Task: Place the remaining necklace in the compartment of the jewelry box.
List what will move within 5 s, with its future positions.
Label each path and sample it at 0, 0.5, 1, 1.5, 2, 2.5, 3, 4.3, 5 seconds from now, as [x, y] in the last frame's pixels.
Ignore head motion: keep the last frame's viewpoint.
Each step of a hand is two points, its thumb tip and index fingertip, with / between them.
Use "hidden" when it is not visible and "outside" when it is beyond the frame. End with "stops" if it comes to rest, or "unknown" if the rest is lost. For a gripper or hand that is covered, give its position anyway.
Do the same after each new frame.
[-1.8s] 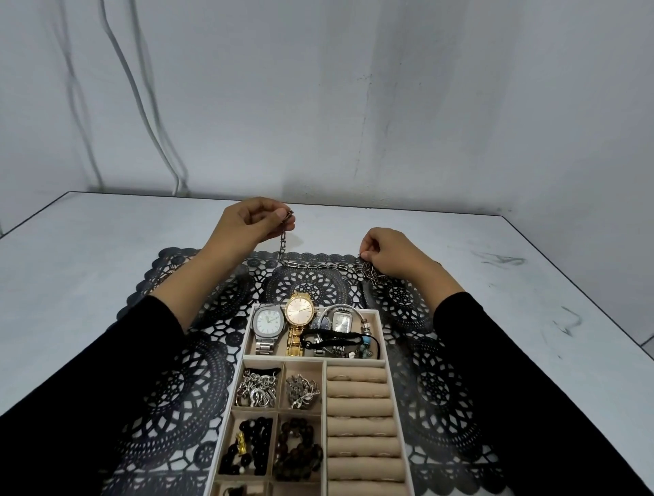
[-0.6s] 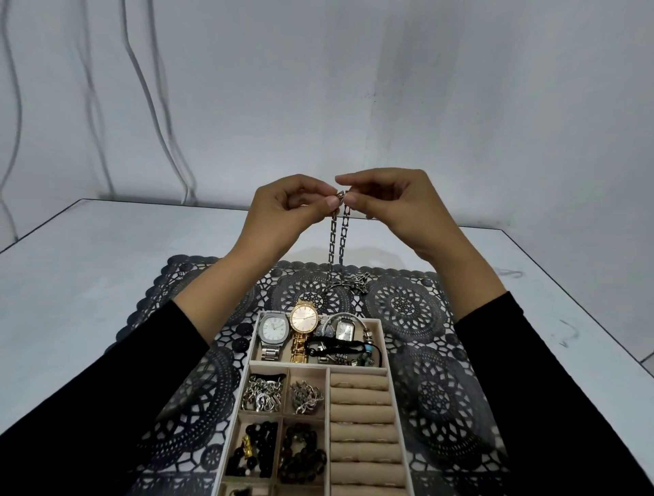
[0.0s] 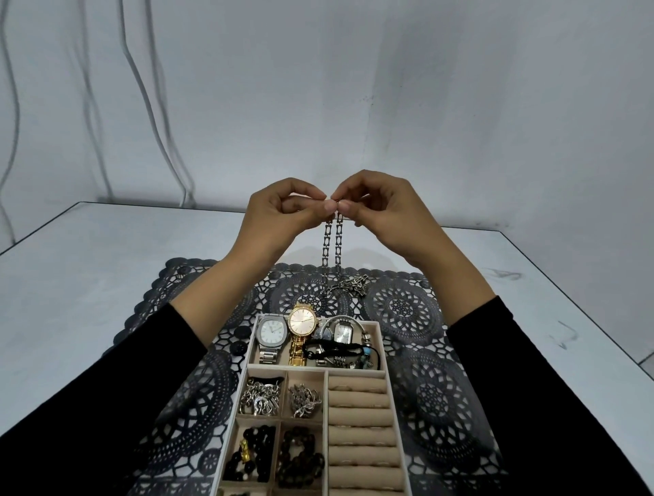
silver chain necklace: [333, 256] [340, 238] [344, 250] [331, 240] [337, 238] [339, 246] [335, 255] [327, 288] [379, 338]
left hand: [333, 206]/[323, 198] [342, 253]/[352, 249] [335, 285]/[338, 284] [306, 270]/[308, 271] [290, 274]/[295, 272] [283, 284]/[287, 277] [269, 293]/[272, 287] [222, 292]/[227, 279] [279, 350]/[288, 336]
right hand: [338, 205]/[335, 202] [352, 195]/[350, 189] [380, 182]/[380, 174] [389, 187]/[389, 180] [403, 198]/[405, 191] [404, 209]/[407, 201] [407, 216]/[409, 208] [432, 265]/[433, 257] [447, 279]/[445, 264]

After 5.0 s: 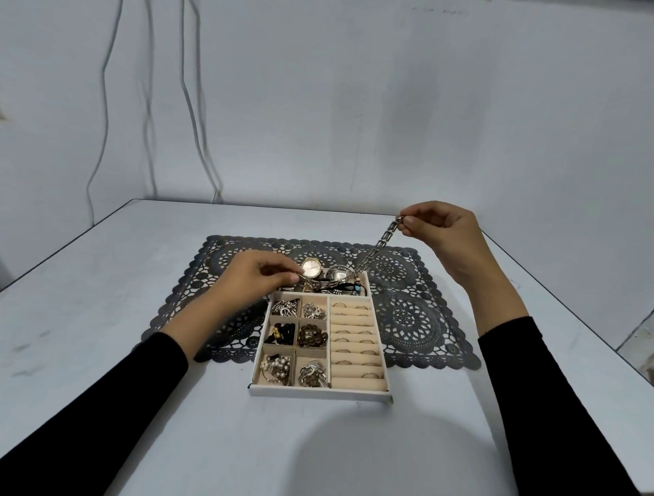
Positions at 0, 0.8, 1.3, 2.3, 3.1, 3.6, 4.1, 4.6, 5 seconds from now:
silver chain necklace: [363, 266] [362, 273] [356, 278] [342, 287] [340, 287] [338, 288] [333, 285] stops
left hand: [297, 278]/[302, 269] [298, 286]/[309, 274] [298, 284]/[303, 266] [286, 276]/[290, 258] [278, 277]/[286, 261] [278, 277]/[286, 261] [282, 271]/[290, 258] [276, 272]/[284, 255] [275, 279]/[279, 260]
right hand: [405, 223]/[403, 214] [405, 225]/[403, 216] [376, 237]/[372, 227] [357, 270]/[350, 262] [350, 276]/[346, 268] [356, 276]/[348, 273] [368, 267]/[361, 258] [365, 277]/[358, 265] [371, 289]/[364, 273]

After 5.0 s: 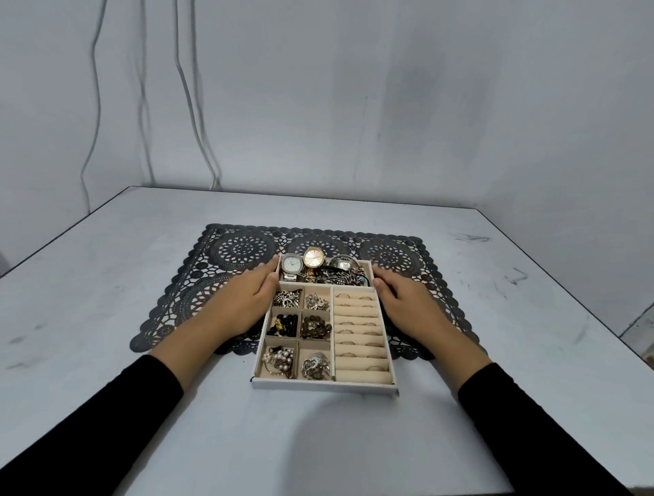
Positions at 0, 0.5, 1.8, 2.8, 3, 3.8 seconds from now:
white jewelry box with compartments: [325, 318] [324, 316] [325, 300] stops
left hand: [277, 269]/[281, 249] [275, 270]/[281, 250] [282, 239]/[287, 231] [300, 236]/[299, 220] [288, 234]/[287, 218] [269, 239]/[266, 224]
right hand: [375, 279]/[368, 263] [374, 281]/[371, 264] [372, 249]/[364, 236] [336, 239]/[334, 222] [347, 235]/[348, 222] [379, 242]/[387, 229]

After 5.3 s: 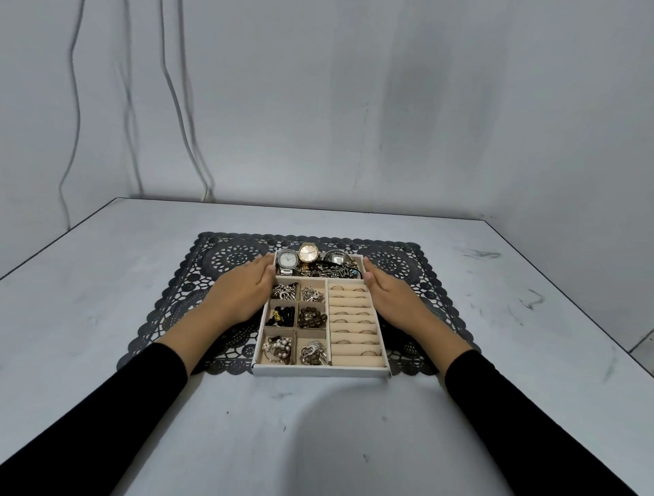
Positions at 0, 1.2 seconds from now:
white jewelry box with compartments: [321, 309] [321, 293]
left hand: [273, 262]/[275, 248] [262, 311]/[267, 279]
right hand: [364, 271]/[361, 255] [381, 319]/[368, 299]

